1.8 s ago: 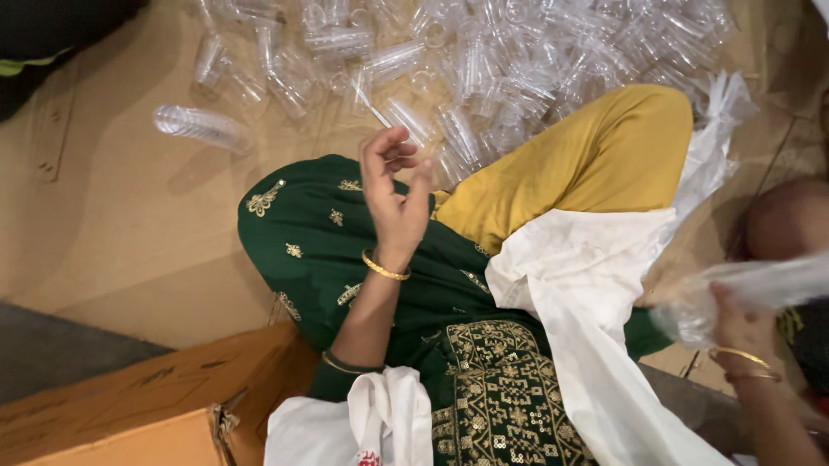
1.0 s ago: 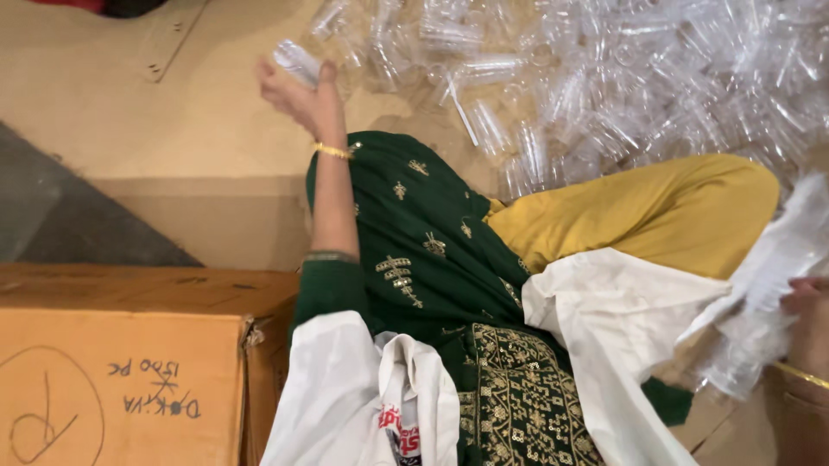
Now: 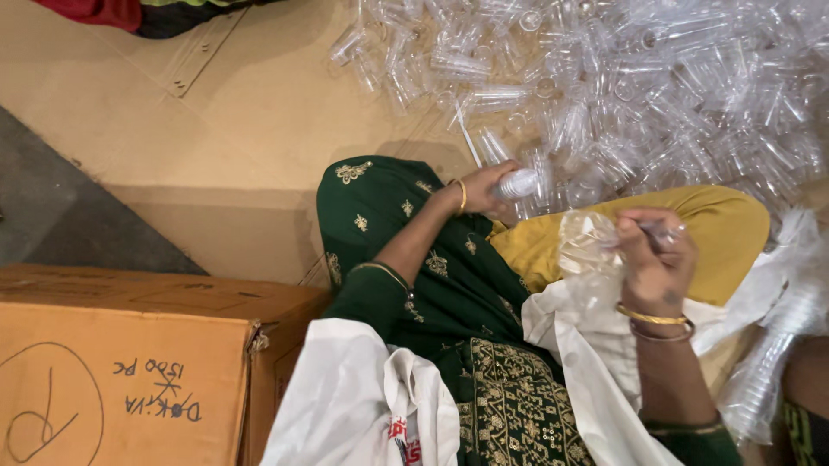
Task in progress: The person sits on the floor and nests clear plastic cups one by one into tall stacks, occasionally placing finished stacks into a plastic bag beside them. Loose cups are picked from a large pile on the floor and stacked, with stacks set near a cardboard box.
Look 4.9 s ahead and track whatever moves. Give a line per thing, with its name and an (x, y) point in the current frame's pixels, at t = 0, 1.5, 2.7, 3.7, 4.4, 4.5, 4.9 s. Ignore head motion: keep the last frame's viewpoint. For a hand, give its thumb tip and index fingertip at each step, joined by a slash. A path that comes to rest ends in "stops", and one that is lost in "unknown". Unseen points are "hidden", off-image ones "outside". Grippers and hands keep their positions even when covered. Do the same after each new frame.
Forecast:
short stack of small clear cups: (518, 184) (516, 184) (508, 183) (309, 124) (330, 149) stops
small clear plastic bag: (600, 242) (535, 243) (512, 181) (316, 120) (333, 147) stops
left hand: (509, 210)/(526, 161) (505, 232)/(501, 212) (495, 207)/(494, 167) (315, 162)/(292, 144) (491, 151)/(492, 119) (549, 204)/(571, 182) (554, 224)/(591, 223)
right hand: (623, 225)/(629, 217) (593, 222)/(595, 233) (508, 199)/(516, 183) (502, 216)/(504, 179) (541, 232)/(562, 179) (572, 232)/(597, 185) (587, 241)/(629, 187)

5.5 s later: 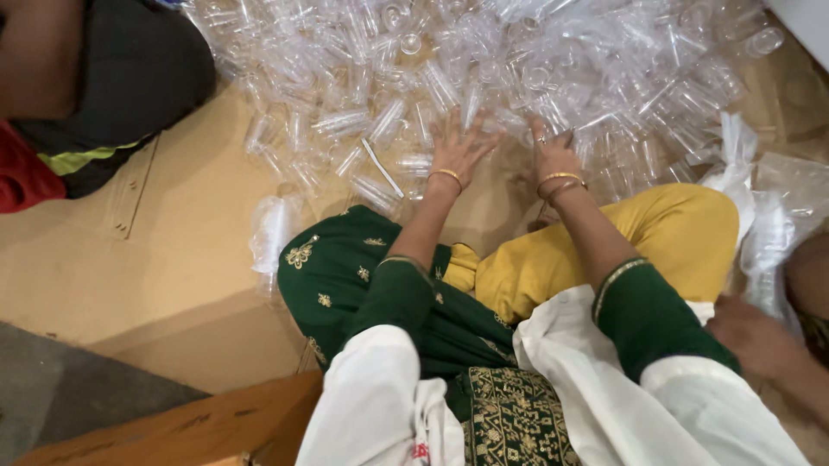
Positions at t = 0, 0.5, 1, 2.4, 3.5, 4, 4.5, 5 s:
tall stack of clear cups: hidden hidden hidden hidden (543, 169) (632, 219) (666, 245) (635, 241)
clear plastic cup: hidden hidden hidden hidden (666, 186) (666, 186) (651, 203) (625, 220)
left hand: (471, 155)/(511, 123) (529, 236)/(535, 234) (476, 230)/(470, 230) (472, 162)/(487, 133) (523, 207)/(521, 161) (612, 187)/(624, 146) (647, 203)/(663, 172) (621, 222)/(652, 198)
right hand: (512, 170)/(531, 108) (518, 213)/(534, 188) (531, 233)/(542, 208) (604, 182)/(643, 115) (567, 167)/(560, 173) (631, 241)/(644, 215) (670, 261)/(673, 238) (620, 269)/(650, 218)

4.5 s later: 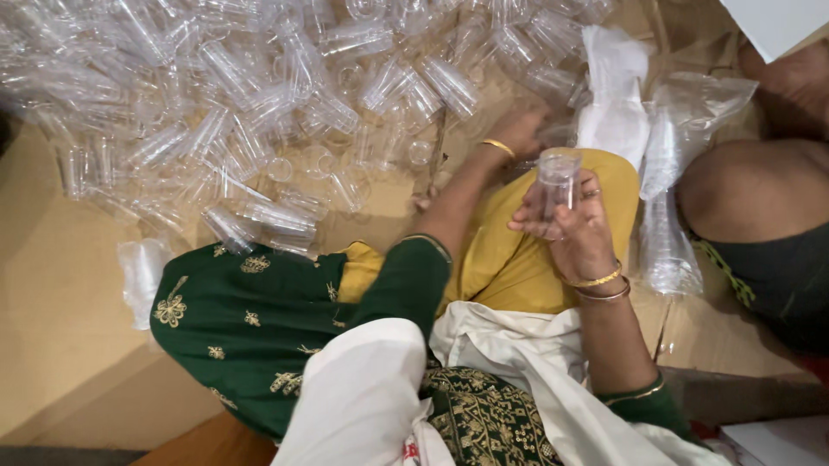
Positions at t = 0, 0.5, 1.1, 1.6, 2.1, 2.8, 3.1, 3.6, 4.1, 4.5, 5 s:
tall stack of clear cups: (557, 192) (524, 196) (615, 182) (640, 188) (614, 172) (490, 175) (507, 169) (488, 131) (551, 75) (455, 145) (471, 138)
clear plastic cup: (557, 133) (509, 176) hidden hidden hidden hidden hidden hidden hidden hidden hidden
clear plastic cup: hidden hidden (526, 150) (515, 133) (501, 110) (466, 146) hidden hidden hidden hidden hidden
left hand: (552, 135)/(562, 98) (504, 180)/(530, 148) (531, 150)/(544, 132) (542, 155)/(551, 130) (488, 136)/(494, 84) (471, 136)/(466, 116) (299, 50)/(309, 74) (446, 185)/(416, 141) (429, 199)/(390, 150) (450, 211)/(401, 163) (339, 175)/(315, 134)
right hand: (560, 210)/(566, 180) (517, 227)/(537, 166) (645, 194)/(599, 165) (650, 199)/(628, 174) (591, 200)/(617, 154) (499, 196)/(494, 164) (542, 154)/(481, 173) (509, 149)/(467, 138) (562, 112)/(526, 91) (472, 162)/(467, 134) (487, 165)/(467, 130)

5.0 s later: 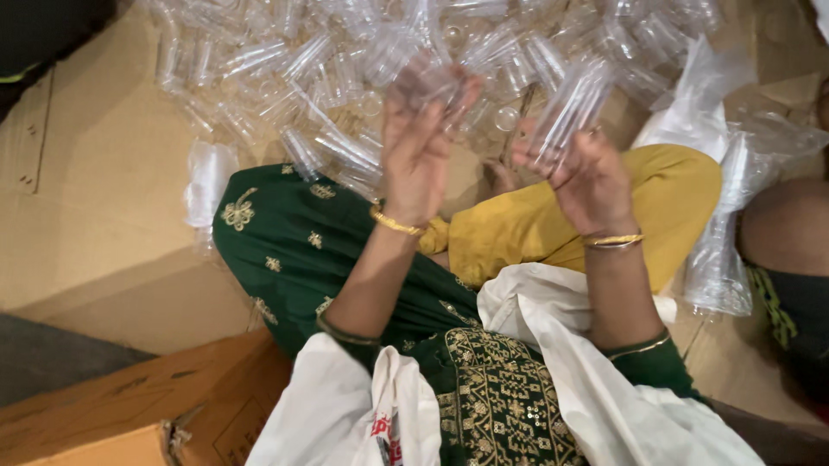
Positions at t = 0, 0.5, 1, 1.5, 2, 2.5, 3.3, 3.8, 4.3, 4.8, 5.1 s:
tall stack of clear cups: (567, 114) (516, 131) (528, 145) (584, 126) (612, 125) (600, 128) (566, 124) (593, 108) (599, 97) (611, 107) (658, 123)
clear plastic cup: hidden hidden hidden (426, 107) (426, 107) (441, 94) (547, 59) hidden hidden hidden hidden
left hand: (443, 115)/(429, 72) (527, 128)/(514, 74) (438, 68)/(434, 37) (457, 203)/(465, 178) (484, 136)/(483, 102) (463, 120)/(459, 79) (562, 72)/(546, 42) (575, 86)/(597, 23) (580, 112)/(600, 19) (562, 73)/(568, 21) (562, 64)/(562, 44)
right hand: (581, 140)/(560, 108) (534, 158)/(533, 131) (570, 134)/(507, 137) (635, 126)/(551, 109) (665, 124)/(588, 95) (612, 154)/(590, 112) (550, 192)/(594, 100) (552, 188)/(615, 91) (538, 172)/(668, 90) (653, 115)/(592, 95) (725, 120)/(632, 101)

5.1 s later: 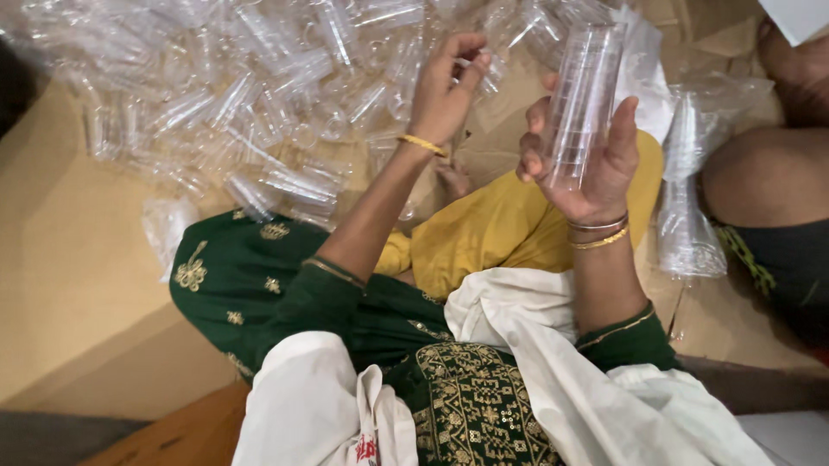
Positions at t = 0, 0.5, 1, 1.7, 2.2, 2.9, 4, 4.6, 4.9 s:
tall stack of clear cups: (580, 107) (555, 126) (569, 115) (665, 126) (660, 134) (622, 110) (614, 113) (497, 88) (479, 79)
stack of clear cups: hidden hidden hidden (660, 72) (660, 72) (544, 61) (529, 63) (466, 9) hidden
left hand: (487, 59)/(484, 38) (583, 107)/(611, 42) (567, 96)/(566, 30) (568, 31)/(577, 13) unknown
right hand: (642, 94)/(551, 91) (601, 116)/(527, 109) (574, 127)/(548, 97) (666, 146)/(664, 105) (673, 148)/(666, 110) (660, 115)/(602, 96) (657, 121)/(594, 91) (506, 140)/(510, 103) (494, 148)/(515, 96)

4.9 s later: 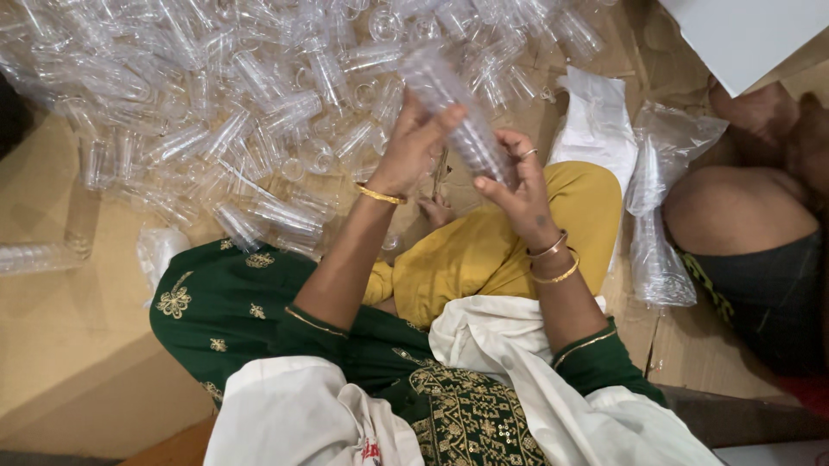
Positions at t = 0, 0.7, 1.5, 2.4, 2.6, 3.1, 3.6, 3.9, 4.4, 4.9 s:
tall stack of clear cups: (460, 119) (453, 120) (458, 112) (483, 135) (499, 137) (500, 142) (489, 134) (515, 124) (569, 129) (568, 129)
left hand: (456, 112)/(443, 67) (463, 134)/(443, 86) (498, 151)/(454, 87) (432, 103)/(414, 66) (427, 107)/(409, 65) (457, 119)/(437, 70) (520, 186)/(527, 152) (520, 154)/(503, 104) (527, 151)/(544, 112) (482, 105)/(504, 79)
right hand: (475, 182)/(494, 135) (557, 133)/(486, 141) (478, 184)/(535, 118) (518, 157)/(524, 126) (555, 137)/(526, 120) (571, 130)/(527, 133) (603, 145)/(564, 118) (517, 203)/(541, 168) (472, 219)/(485, 185) (469, 197)/(483, 171)

